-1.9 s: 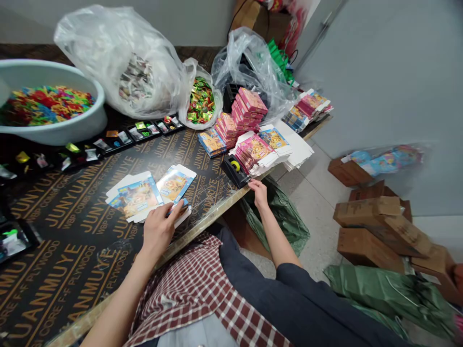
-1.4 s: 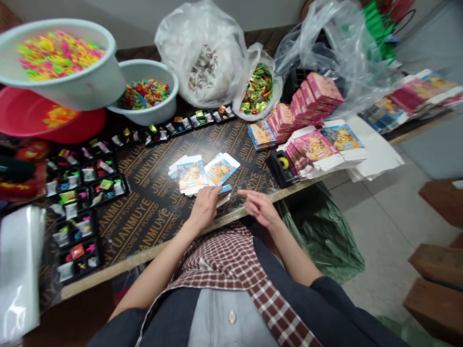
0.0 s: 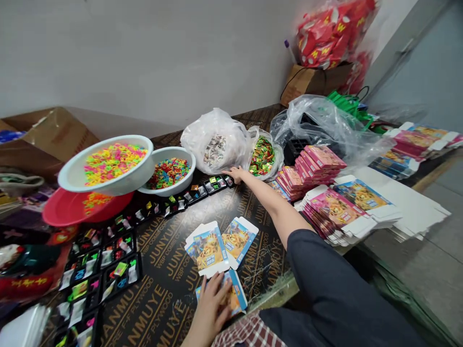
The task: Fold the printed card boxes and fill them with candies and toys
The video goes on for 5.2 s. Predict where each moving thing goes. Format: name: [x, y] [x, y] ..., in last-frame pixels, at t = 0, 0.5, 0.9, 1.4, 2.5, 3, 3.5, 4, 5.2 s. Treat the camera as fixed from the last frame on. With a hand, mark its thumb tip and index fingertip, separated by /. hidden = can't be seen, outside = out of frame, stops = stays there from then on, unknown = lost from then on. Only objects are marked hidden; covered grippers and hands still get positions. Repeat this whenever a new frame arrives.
blue printed card box: [224, 294] [219, 294] [207, 293] [212, 301] [227, 309] [233, 317] [233, 322] [237, 321] [262, 288]
black tray of candies and toys: [230, 179] [234, 188] [230, 237] [234, 282] hidden hidden hidden hidden hidden
left hand: [219, 304]/[230, 283] [231, 310]/[232, 266] [218, 300]/[211, 261] [228, 304]/[214, 266] [222, 297]/[229, 288] [224, 289]/[218, 279] [230, 297]/[224, 292] [230, 305]/[231, 308] [243, 279]/[258, 267]
right hand: [239, 184]/[222, 171] [242, 193]/[227, 175] [239, 247]/[219, 222] [242, 292]/[210, 267] [241, 261]/[239, 257] [242, 276]/[238, 271] [239, 286]/[241, 282] [243, 297]/[243, 294] [331, 252]/[334, 258]

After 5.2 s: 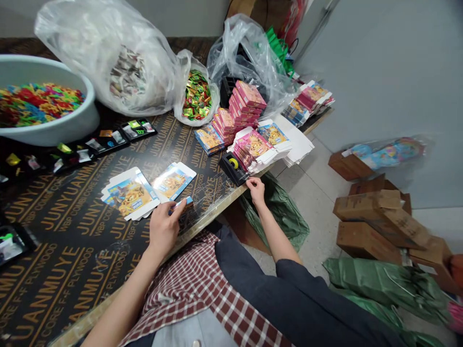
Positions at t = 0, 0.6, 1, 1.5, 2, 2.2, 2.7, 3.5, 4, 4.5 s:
blue printed card box: [183, 211] [182, 213] [191, 214] [202, 138] [206, 139] stops
blue printed card box: [174, 181] [174, 181] [174, 181] [174, 181] [172, 185] [173, 185] [159, 234] [138, 227] [133, 227] [155, 211]
left hand: [171, 213]/[186, 200] [174, 214]/[181, 205] [184, 214]/[190, 210] [137, 205]/[128, 195] [146, 209]/[133, 198] [146, 208]/[133, 197] [162, 243]/[177, 210] [142, 227]/[152, 207] [143, 228]/[148, 209] [145, 226]/[158, 213]
right hand: [247, 180]/[248, 183] [186, 209]/[179, 216] [189, 201]/[186, 218] [213, 135]/[211, 126] [169, 184]/[181, 167] [176, 178]/[185, 165] [157, 226]/[164, 222] [167, 165]/[166, 159] [155, 215]/[145, 184] [163, 202]/[168, 190]

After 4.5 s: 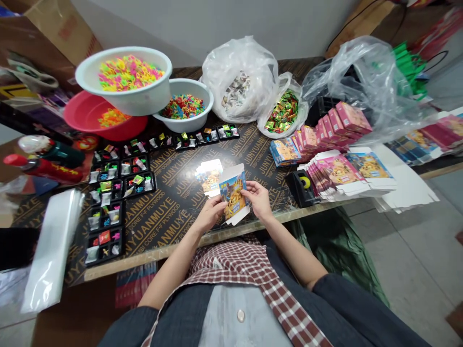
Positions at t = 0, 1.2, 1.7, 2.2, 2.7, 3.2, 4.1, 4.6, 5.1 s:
blue printed card box: [234, 195] [231, 208] [231, 210] [242, 206] [256, 203] [256, 202] [248, 198] [204, 214] [202, 212]
left hand: [229, 202]/[234, 197] [224, 203]/[225, 200] [224, 209]/[223, 208] [233, 205]/[237, 200] [237, 203]/[251, 199] [239, 201]/[246, 200] [244, 201]/[247, 200] [180, 227]/[198, 223] [210, 227]/[215, 199]
right hand: [239, 190]/[243, 183] [243, 198]/[243, 198] [239, 203]/[237, 204] [276, 197]/[277, 189] [316, 194]/[315, 197] [321, 202]/[318, 207] [260, 190]/[254, 201] [230, 144]/[222, 124] [235, 148]/[224, 130]

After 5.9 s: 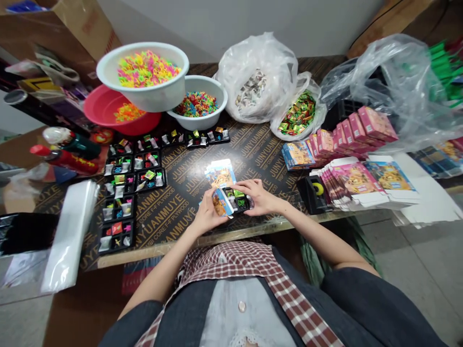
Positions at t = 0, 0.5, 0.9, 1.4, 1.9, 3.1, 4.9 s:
blue printed card box: [221, 203] [219, 207] [228, 204] [241, 214] [240, 216] [251, 217] [272, 201]
left hand: [227, 215]/[217, 188] [230, 214]/[227, 189] [238, 213]/[233, 186] [230, 201]/[231, 202] [233, 206]/[232, 205] [242, 215]/[245, 211] [253, 200]/[263, 189]
right hand: [244, 211]/[229, 186] [240, 199]/[239, 178] [242, 194]/[238, 195] [240, 199]/[240, 192] [251, 202]/[248, 200] [251, 211]/[250, 208] [332, 213]/[332, 216]

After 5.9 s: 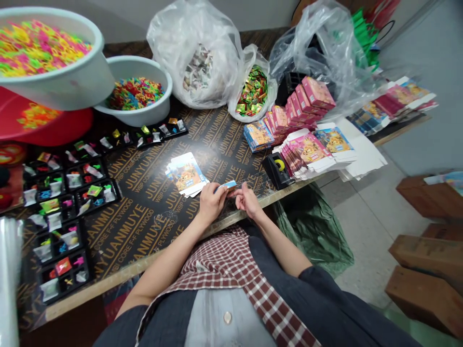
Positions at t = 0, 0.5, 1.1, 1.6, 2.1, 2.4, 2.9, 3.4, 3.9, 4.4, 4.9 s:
blue printed card box: [229, 192] [246, 137] [258, 130] stops
blue printed card box: [187, 174] [187, 174] [192, 179] [193, 183] [196, 195] [205, 195] [205, 197] [206, 199] [216, 192] [228, 193] [228, 191]
left hand: [225, 190]/[227, 191] [195, 186]/[191, 174] [191, 184]/[169, 167] [193, 187]/[188, 169] [197, 200]/[202, 188] [192, 190]/[199, 189] [194, 194]/[198, 191] [201, 198]/[199, 198] [217, 192]/[214, 186] [221, 197]/[235, 189] [219, 193]/[231, 184]
right hand: [238, 180]/[227, 196] [258, 142]/[257, 139] [188, 170]/[189, 162] [185, 177]/[195, 171] [207, 198]/[200, 183] [206, 194]/[209, 189] [216, 186]/[211, 185] [212, 187]/[211, 189] [229, 191]/[226, 182] [287, 179]/[285, 179] [290, 184]/[290, 187]

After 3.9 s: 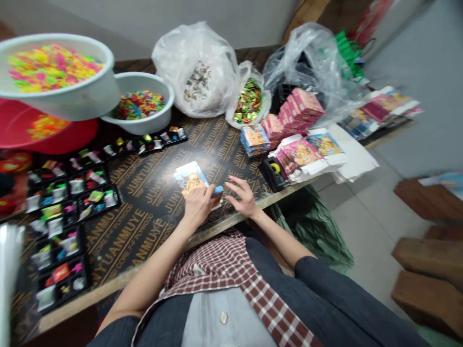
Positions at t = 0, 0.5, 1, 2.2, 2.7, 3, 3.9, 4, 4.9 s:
blue printed card box: [216, 195] [230, 195] [233, 192] [228, 193] [179, 202] [176, 205] [175, 206] [181, 211] [195, 215]
black tray of candies and toys: [173, 136] [173, 136] [173, 136] [173, 136] [174, 137] [174, 138] [200, 194] [203, 199] hidden
left hand: [216, 195]/[214, 189] [220, 200]/[234, 192] [218, 195]/[230, 186] [226, 194]/[229, 190] [185, 211]/[190, 200] [192, 219]/[194, 190] [196, 217]/[175, 189] [200, 221]/[185, 193] [198, 207]/[203, 195]
right hand: [228, 193]/[225, 184] [284, 181]/[282, 181] [286, 186]/[287, 189] [249, 170]/[242, 184] [183, 147]/[175, 126] [184, 145]/[169, 126] [209, 204]/[186, 184] [212, 208]/[188, 189] [207, 183]/[202, 189]

